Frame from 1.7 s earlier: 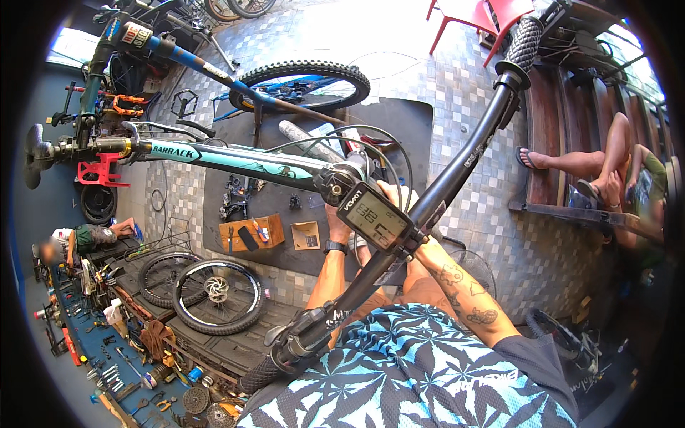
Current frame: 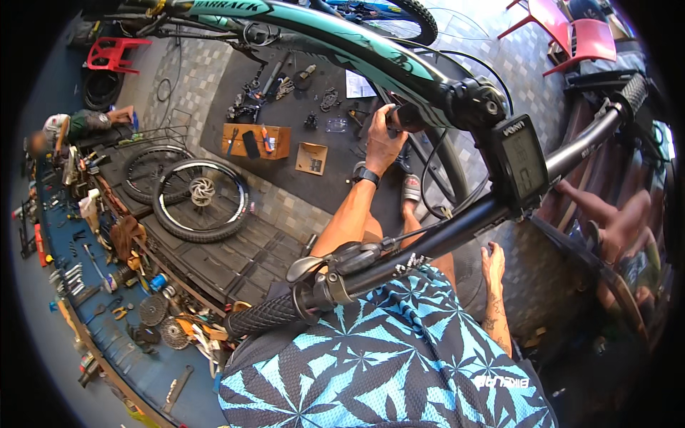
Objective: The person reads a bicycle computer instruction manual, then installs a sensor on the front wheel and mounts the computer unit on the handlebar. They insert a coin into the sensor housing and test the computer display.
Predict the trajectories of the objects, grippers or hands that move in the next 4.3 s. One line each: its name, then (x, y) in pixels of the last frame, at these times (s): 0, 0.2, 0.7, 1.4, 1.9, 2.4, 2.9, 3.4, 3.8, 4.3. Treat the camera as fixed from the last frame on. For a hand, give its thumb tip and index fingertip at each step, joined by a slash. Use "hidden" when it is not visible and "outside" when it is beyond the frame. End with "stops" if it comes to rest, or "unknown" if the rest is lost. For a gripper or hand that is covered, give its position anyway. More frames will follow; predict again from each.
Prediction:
right hand: (482, 249)/(490, 243) (487, 235)/(495, 227) (514, 221)/(573, 163) (474, 193)/(502, 98) (475, 192)/(500, 101) (475, 186)/(500, 104) (472, 181)/(500, 103) stops

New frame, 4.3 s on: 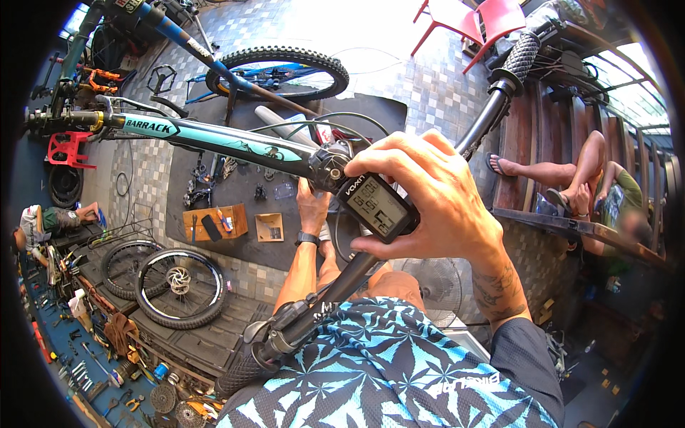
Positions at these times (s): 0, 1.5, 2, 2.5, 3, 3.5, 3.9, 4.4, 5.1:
bicycle front wheel with smooth tire: (321, 168) (321, 168) (329, 166) (325, 164) (323, 162) (333, 163) (335, 170) (336, 178) (327, 180)
left hand: (330, 185)/(314, 169) (338, 181)/(317, 164) (337, 181)/(317, 163) (339, 183)/(318, 164) (338, 184)/(318, 165) (336, 186)/(316, 166) (324, 187)/(314, 173) (312, 183)/(296, 162) (311, 187)/(296, 167)
right hand: (364, 236)/(355, 168) (424, 234)/(427, 227) (409, 232)/(409, 219) (392, 220)/(403, 199) (381, 202)/(388, 183) (403, 226)/(406, 210) (379, 225)/(384, 205) (381, 234)/(392, 208) (363, 241)/(374, 210)

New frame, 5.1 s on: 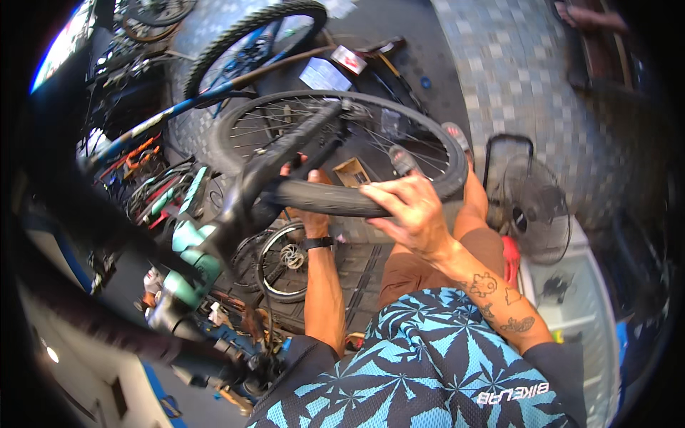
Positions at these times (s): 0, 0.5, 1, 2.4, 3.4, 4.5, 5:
bicycle front wheel with smooth tire: (340, 144) (321, 126) (321, 126) (347, 109) (354, 109) stops
left hand: (315, 173)/(291, 161) (335, 157)/(318, 146) (341, 154)/(326, 142) (336, 157)/(312, 146) (346, 157)/(313, 149) (345, 156)/(324, 151) (343, 157)/(331, 152)
right hand: (377, 226)/(370, 190) (433, 183)/(425, 159) (433, 175)/(429, 155) (451, 171)/(447, 148) (426, 179)/(419, 154) (529, 194)/(532, 179) (518, 199)/(523, 183)

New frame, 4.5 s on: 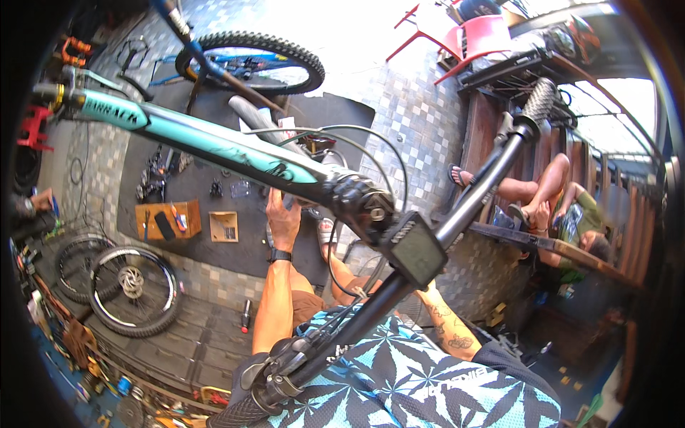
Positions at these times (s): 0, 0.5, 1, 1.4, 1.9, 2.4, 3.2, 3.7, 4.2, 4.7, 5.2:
small black sensor: hidden hidden hidden hidden hidden (216, 277) (180, 263) (169, 208) (156, 205) stops
left hand: (303, 196)/(286, 182) (295, 197)/(285, 187) (294, 200)/(285, 189) (295, 199)/(285, 189) (292, 194)/(283, 183) (214, 286)/(222, 284) (176, 268)/(187, 269) (151, 225)/(147, 222) (141, 219)/(138, 217) (153, 221)/(151, 217) (154, 221)/(153, 218)
right hand: (404, 277)/(408, 267) (397, 278)/(402, 268) (393, 276)/(397, 268) (390, 276)/(395, 269) (379, 265)/(380, 250) (376, 238)/(374, 230) (177, 267)/(178, 253) (164, 207)/(166, 206) (155, 202)/(153, 203) (158, 202)/(156, 205) (158, 204)/(158, 205)

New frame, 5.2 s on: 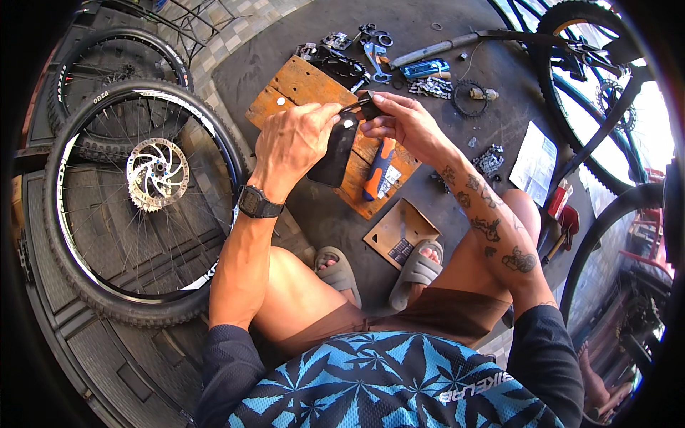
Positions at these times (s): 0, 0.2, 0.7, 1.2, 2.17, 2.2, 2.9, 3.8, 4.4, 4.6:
small black sensor: (370, 106) (368, 107) (364, 104) (366, 103) (367, 103) (366, 103) (352, 105) (359, 116) (369, 114) (371, 120)
flat wrench with blue handle: (330, 118) (329, 119) (325, 127) (328, 125) (325, 130) (324, 130) (303, 121) (294, 112) stops
left hand: (337, 117)/(336, 107) (335, 119)/(333, 111) (335, 121)/(336, 131) (337, 115)/(335, 114) (336, 122)/(336, 134) (335, 123)/(335, 135) (318, 112)/(314, 125) (309, 97)/(295, 114) (306, 96)/(293, 115) (308, 94)/(296, 108)
right hand: (380, 95)/(363, 97) (376, 99)/(359, 98) (370, 103)/(356, 90) (374, 94)/(358, 90) (372, 103)/(360, 89) (371, 104)/(360, 89) (362, 97)/(346, 96) (369, 106)/(348, 109) (370, 125)/(374, 112) (371, 129)/(374, 117)

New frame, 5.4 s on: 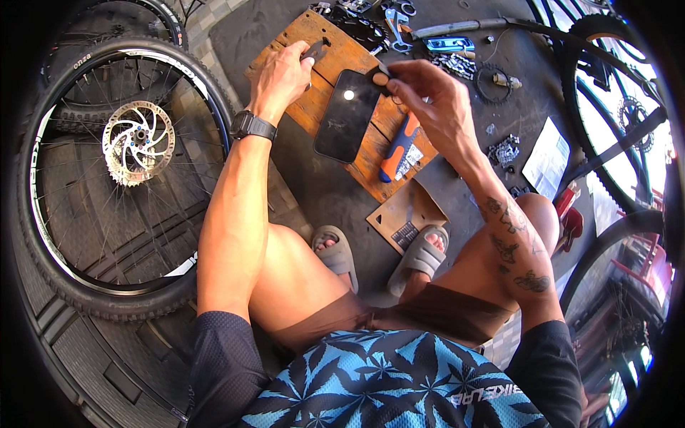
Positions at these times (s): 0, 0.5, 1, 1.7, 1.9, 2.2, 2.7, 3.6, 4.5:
small black sensor: (382, 79) (391, 86) (388, 78) (425, 64) (440, 53) (456, 42) (443, 42) (431, 49) (422, 58)
flat wrench with blue handle: (291, 71) (291, 72) (285, 77) (297, 59) (307, 56) stops
orange and blue utility knife: (399, 147) (399, 147) (399, 147) (399, 147) (406, 143) (413, 102) (428, 89) (408, 114) (383, 112)
left hand: (309, 58)/(302, 51) (311, 58)/(309, 52) (326, 54)/(304, 56) (324, 43)/(315, 31) (409, 112)/(395, 89) (407, 87)/(396, 78) (430, 78)/(416, 58) (419, 79)/(405, 77) (399, 64)/(399, 79)
right hand: (391, 84)/(393, 70) (393, 94)/(400, 87) (396, 79)/(398, 73) (438, 60)/(425, 54) (452, 49)/(439, 38) (469, 44)/(456, 25) (451, 49)/(450, 32) (430, 70)/(441, 52) (434, 62)/(430, 56)

